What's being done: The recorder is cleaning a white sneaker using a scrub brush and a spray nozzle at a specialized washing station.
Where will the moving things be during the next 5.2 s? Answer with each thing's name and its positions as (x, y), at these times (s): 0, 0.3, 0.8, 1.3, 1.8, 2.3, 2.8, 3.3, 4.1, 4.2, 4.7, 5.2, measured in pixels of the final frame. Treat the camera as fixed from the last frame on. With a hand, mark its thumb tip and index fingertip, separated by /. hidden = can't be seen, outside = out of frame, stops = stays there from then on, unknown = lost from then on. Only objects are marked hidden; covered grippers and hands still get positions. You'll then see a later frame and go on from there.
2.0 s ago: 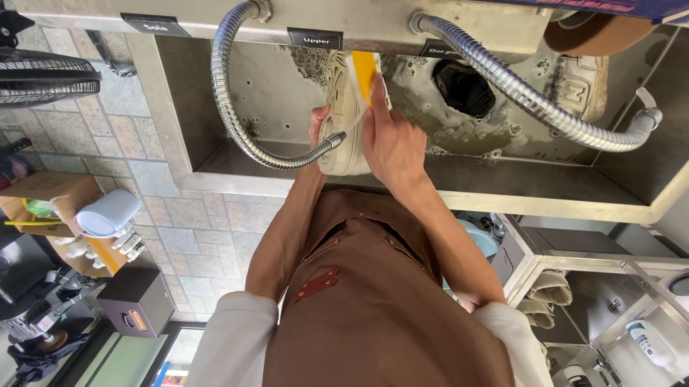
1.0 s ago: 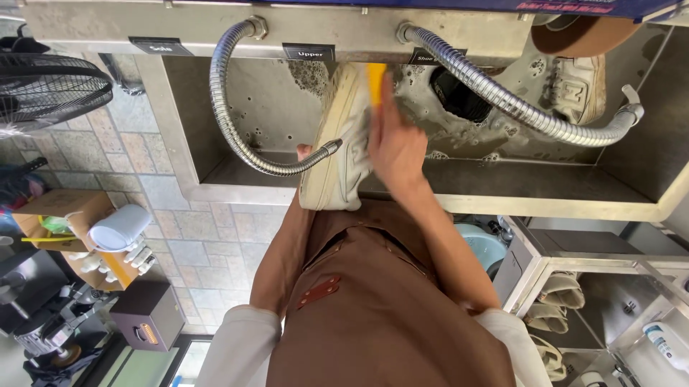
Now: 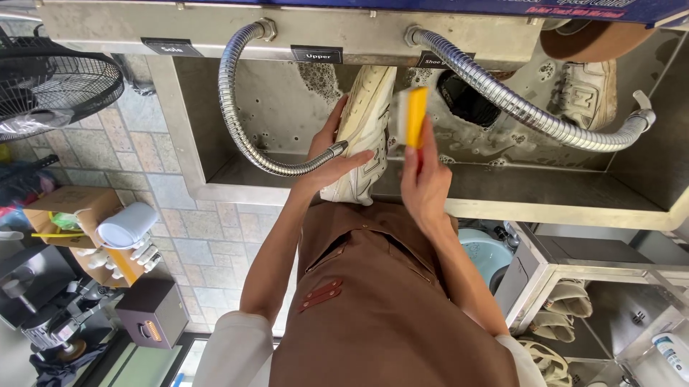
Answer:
white sneaker: (361, 134) (362, 141) (358, 150) (347, 143) (406, 143) (583, 162) (616, 147) (646, 165) (626, 158) (597, 159) (592, 145) (596, 136)
yellow scrub brush: (413, 118) (395, 93) (361, 100) (354, 132) (453, 135) hidden hidden hidden hidden hidden hidden hidden
flexible metal spray hose: (524, 110) (524, 110) (524, 110) (524, 110) (524, 110) (524, 110) (524, 110) (650, 54) (643, 97) stops
left hand: (375, 155)/(345, 93) (374, 157)/(350, 95) (362, 138)/(333, 95) (369, 142)/(332, 89) (426, 144)/(412, 86) (592, 190)/(537, 114) (613, 160)/(570, 93) outside (417, 127)/(421, 91) (416, 115)/(427, 78) (388, 121)/(378, 102) outside
right hand: (409, 148)/(426, 119) (391, 132)/(403, 98) (368, 143)/(373, 108) (373, 156)/(375, 118) (478, 128)/(471, 111) (586, 130)/(597, 98) (639, 103)/(634, 68) outside (658, 109)/(641, 92) (621, 123)/(617, 102) (634, 108)/(616, 81) (626, 96)/(621, 70)

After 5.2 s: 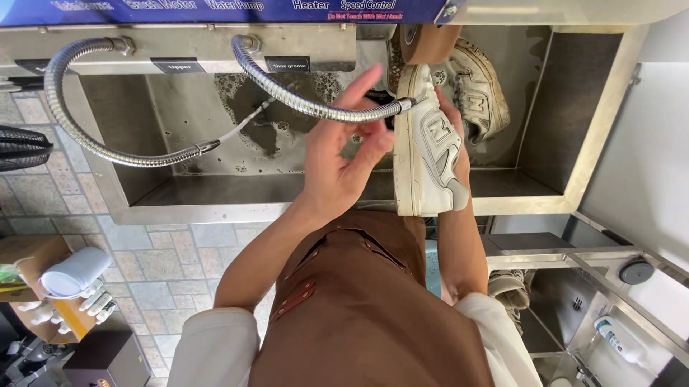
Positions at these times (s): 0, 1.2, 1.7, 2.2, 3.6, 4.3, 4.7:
white sneaker: (427, 145) (437, 145) (439, 145) (449, 140) (450, 145) (433, 151) (454, 156)
flexible metal spray hose: (307, 106) (334, 103) (334, 125) stops
left hand: (391, 136)/(376, 85) (408, 113)/(407, 91) (432, 184)/(403, 138) (451, 169)/(416, 124) (445, 188)/(419, 141) (420, 222)/(403, 145) (442, 216)/(414, 136)
right hand: (436, 111)/(435, 90) (449, 103)/(439, 86) (438, 109)/(437, 83) (447, 104)/(436, 84) (454, 95)/(416, 94) (434, 144)/(443, 90) (473, 100)/(429, 81)

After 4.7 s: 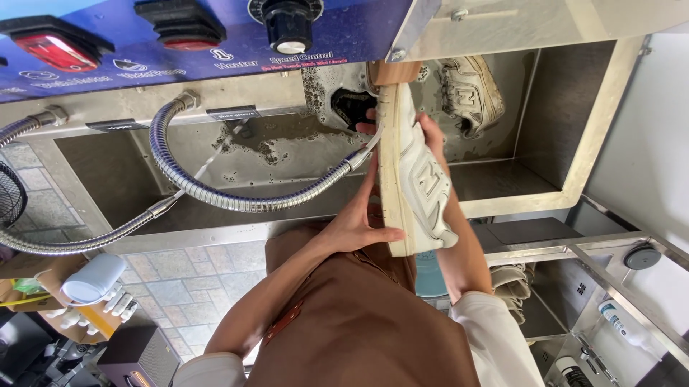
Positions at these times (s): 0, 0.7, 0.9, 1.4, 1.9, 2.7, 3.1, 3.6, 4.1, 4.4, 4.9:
white sneaker: (412, 172) (430, 169) (432, 165) (421, 156) (345, 125) (350, 126) (350, 127) (354, 148) (372, 154) (376, 154) (385, 151)
left hand: (402, 236)/(373, 151) (421, 218)/(388, 141) (425, 216)/(393, 139) (395, 200)/(376, 130) (280, 184)/(284, 141) (297, 173)/(283, 130) (295, 178)/(280, 134) (314, 204)/(296, 157) (346, 194)/(337, 156) (378, 134)/(357, 97) (401, 130)/(379, 89)
right hand: (426, 114)/(384, 91) (430, 92)/(402, 94) (429, 98)/(409, 94) (424, 101)/(426, 84) (401, 104)/(397, 81) (412, 108)/(405, 92) (409, 110)/(406, 87) (401, 113)/(402, 86) (394, 102)/(401, 78) (392, 101)/(397, 78) (387, 104)/(407, 70)

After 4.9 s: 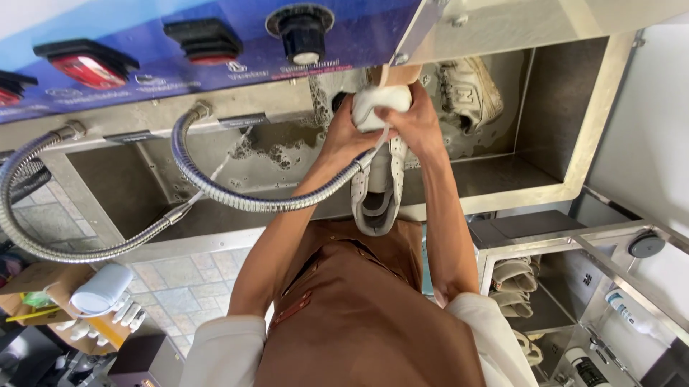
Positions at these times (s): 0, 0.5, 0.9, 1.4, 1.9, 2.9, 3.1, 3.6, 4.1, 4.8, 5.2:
white sneaker: (379, 159) (384, 162) (392, 158) (406, 152) (416, 150) (450, 138) (448, 135) (429, 135) (415, 131) (411, 123) (423, 148)
left hand: (394, 139)/(371, 101) (383, 131)/(364, 106) (394, 127)/(372, 102) (393, 122)/(370, 98) (384, 110)/(371, 92) (385, 118)/(376, 98) (384, 118)/(376, 101) (367, 120)/(361, 103) (353, 120)/(347, 102) (337, 116)/(342, 109) (364, 135)/(354, 102)
right hand: (379, 115)/(396, 83) (384, 139)/(405, 91) (415, 220)/(427, 164) (432, 212)/(445, 176) (458, 212)/(467, 162) (507, 189)/(518, 130) (510, 182)/(519, 124) (494, 181)/(499, 124) (480, 178)/(486, 122) (474, 159)/(486, 98) (459, 185)/(508, 133)

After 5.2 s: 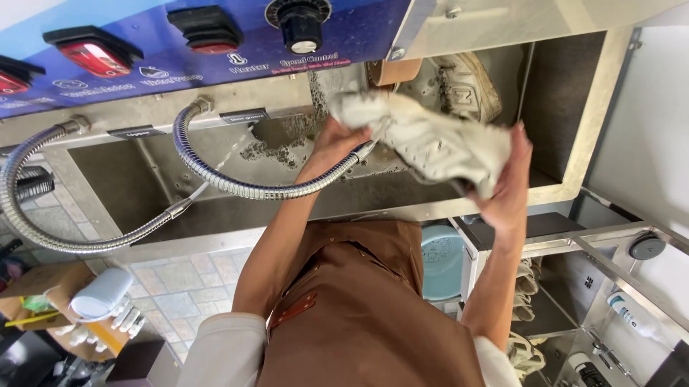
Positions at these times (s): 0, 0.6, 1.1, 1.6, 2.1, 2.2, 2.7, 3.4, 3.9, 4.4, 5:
white sneaker: (428, 140) (385, 163) (400, 171) stops
blue-handled black brush: hidden hidden hidden (234, 103) (239, 107) (240, 108) (245, 113) (255, 116) (261, 118) (255, 120) hidden
left hand: (369, 129)/(359, 97) (310, 158)/(300, 148) (237, 134)/(240, 121) (247, 122)/(243, 100) (238, 113)/(246, 94) (232, 118)/(235, 106) (250, 122)/(246, 124) (252, 94)/(236, 89) (254, 100)/(250, 88) (258, 107)/(256, 103) (240, 92)/(239, 89)
right hand: (466, 176)/(514, 123) (412, 193)/(437, 170) (406, 228)/(420, 213) (407, 227)/(407, 212) (412, 223)/(411, 209) (410, 222)/(410, 208) (409, 220)/(412, 205) (412, 220)/(411, 208) stops

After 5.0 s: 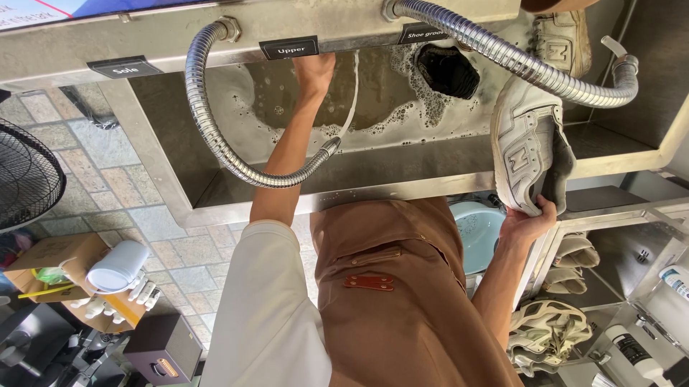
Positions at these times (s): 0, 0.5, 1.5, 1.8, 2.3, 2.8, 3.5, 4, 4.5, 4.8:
white sneaker: (531, 145) (528, 146) (529, 145) (530, 143) (528, 142) (523, 130) (534, 127) stops
left hand: (330, 46)/(328, 42) (326, 48)/(322, 42) (330, 44)/(323, 36) (320, 58)/(316, 38) (330, 82)/(310, 59) (336, 72)/(310, 62) (321, 78)/(317, 69) (322, 75)/(324, 53) (316, 64)/(329, 36) (307, 67)/(315, 38)
right hand: (543, 198)/(537, 189) (541, 197)/(533, 186) (542, 196)/(534, 184) (543, 196)/(536, 183) (543, 192)/(537, 179) stops

